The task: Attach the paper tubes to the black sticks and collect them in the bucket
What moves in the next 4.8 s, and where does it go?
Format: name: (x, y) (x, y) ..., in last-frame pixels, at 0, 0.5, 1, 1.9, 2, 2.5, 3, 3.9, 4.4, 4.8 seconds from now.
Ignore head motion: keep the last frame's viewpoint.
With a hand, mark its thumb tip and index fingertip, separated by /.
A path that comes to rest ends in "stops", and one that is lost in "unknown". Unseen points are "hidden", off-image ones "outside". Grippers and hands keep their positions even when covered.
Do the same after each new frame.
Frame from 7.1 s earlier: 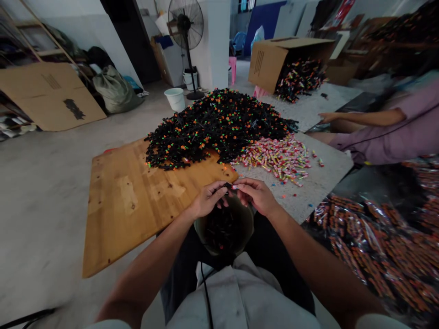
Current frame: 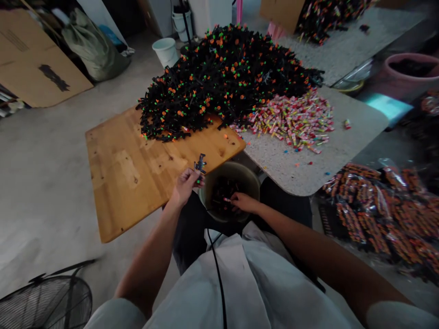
pink paper tube: (228, 200) (231, 184) (217, 201) (222, 195) (224, 191) (223, 189) (239, 168) (247, 168) (247, 172) (249, 176)
black plastic stick: (200, 168) (207, 214) (198, 214) (157, 229) (154, 239) (146, 225) (224, 168) (234, 172) (233, 174) (235, 178)
left hand: (201, 171)/(196, 179) (215, 219)/(210, 223) (196, 232)/(191, 241) (154, 241)/(154, 254) (151, 248)/(148, 262) (144, 243)/(139, 254) (225, 177)/(224, 175) (235, 178)/(237, 167) (236, 178)/(239, 167) (238, 181)/(242, 173)
right hand: (225, 200)/(229, 204) (227, 186)/(229, 192) (213, 202)/(217, 206) (219, 196)/(223, 200) (222, 191)/(225, 195) (222, 188)/(224, 187) (244, 168)/(246, 167) (250, 168)/(248, 166) (249, 171)/(248, 170) (248, 173)/(247, 174)

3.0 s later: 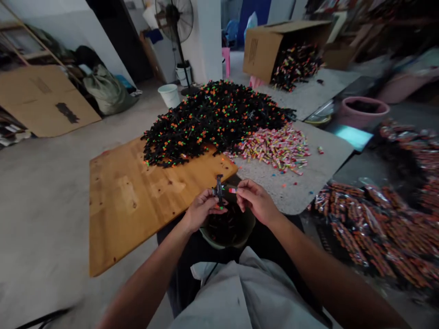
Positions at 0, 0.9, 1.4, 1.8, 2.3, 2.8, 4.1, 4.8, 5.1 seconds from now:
pink paper tube: (233, 190) (239, 190) (240, 193) (241, 197) (239, 197) (241, 196) hidden hidden hidden
black plastic stick: (219, 190) (228, 193) (228, 195) (229, 199) (229, 199) (230, 200) hidden hidden hidden
left hand: (220, 199)/(220, 197) (229, 199)/(231, 189) (230, 199)/(233, 189) (232, 202)/(236, 194) (230, 202)/(234, 194) (233, 203)/(236, 196) (239, 149)/(243, 150) (234, 174)/(240, 167) (237, 180)/(240, 172)
right hand: (236, 190)/(239, 189) (242, 189)/(240, 188) (241, 193)/(240, 192) (240, 194)/(240, 195) (240, 196)/(240, 196) (240, 194)/(240, 194) (265, 158)/(263, 156) (246, 175)/(242, 172) (250, 180)/(246, 177)

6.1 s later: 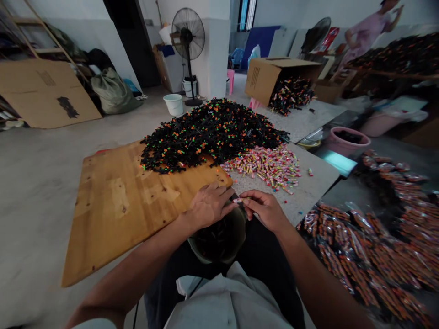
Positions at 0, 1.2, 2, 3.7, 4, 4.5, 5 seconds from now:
black plastic stick: hidden hidden hidden (214, 168) (197, 175) (206, 183) (214, 186)
pink paper tube: hidden hidden hidden (271, 182) (255, 192) (230, 189) (231, 192)
left hand: (237, 206)/(234, 194) (238, 212)/(236, 199) (233, 204)/(236, 208) (219, 168)/(216, 165) (205, 168)/(201, 170) (208, 177)/(208, 180) (213, 178)/(213, 180)
right hand: (243, 201)/(240, 199) (241, 205)/(243, 203) (241, 205)/(242, 204) (267, 184)/(267, 185) (257, 192)/(260, 192) (229, 189)/(227, 188) (231, 193)/(231, 192)

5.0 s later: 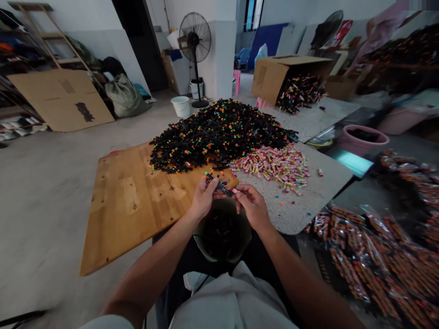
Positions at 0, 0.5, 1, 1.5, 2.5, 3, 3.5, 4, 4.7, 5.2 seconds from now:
black plastic stick: (219, 186) (218, 186) (216, 192) (212, 192) (224, 234) hidden hidden hidden hidden hidden
pink paper tube: (236, 191) (235, 194) (231, 202) (231, 204) (232, 230) hidden hidden hidden hidden hidden
black plastic stick: hidden hidden hidden hidden hidden (224, 169) (224, 182) (228, 191) (228, 197) hidden
pink paper tube: hidden hidden hidden hidden hidden hidden (236, 180) (235, 185) (236, 197) hidden
left hand: (219, 177)/(218, 180) (218, 180)/(216, 181) (216, 185)/(214, 188) (227, 202)/(231, 207) (218, 174)/(218, 177) (226, 171)/(225, 170) (226, 184)/(226, 182) (232, 195)/(233, 191) (234, 202)/(236, 197) (213, 170)/(218, 167)
right hand: (236, 192)/(236, 191) (236, 194)/(235, 195) (231, 202)/(232, 204) (233, 204)/(228, 202) (245, 198)/(245, 203) (256, 175)/(255, 177) (239, 178)/(236, 180) (238, 181)/(236, 186) (238, 194)/(236, 203) (264, 178)/(266, 175)

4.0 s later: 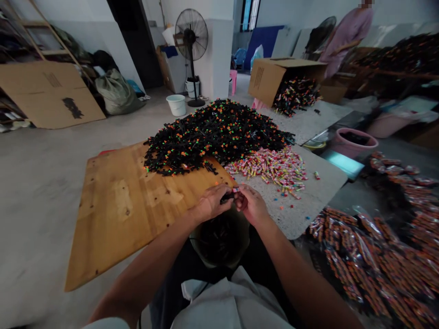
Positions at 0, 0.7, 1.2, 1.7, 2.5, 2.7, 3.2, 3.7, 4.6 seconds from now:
pink paper tube: (235, 190) (235, 201) hidden hidden hidden hidden hidden hidden hidden
black plastic stick: (210, 168) (210, 168) (213, 170) (213, 181) (220, 194) (220, 194) (220, 196) hidden hidden
left hand: (232, 200)/(233, 196) (233, 207)/(235, 201) (211, 172)/(216, 170) (212, 184)/(213, 182) (224, 199)/(218, 189) (224, 197)/(219, 189) (225, 200)/(220, 190) (223, 204)/(222, 196) (202, 177)/(197, 176)
right hand: (239, 186)/(236, 190) (238, 199)/(236, 207) (263, 181)/(264, 178) (237, 186)/(239, 189) (232, 195)/(226, 191) (234, 195)/(227, 190) (235, 198)/(228, 194) (234, 215)/(228, 212) (244, 176)/(248, 169)

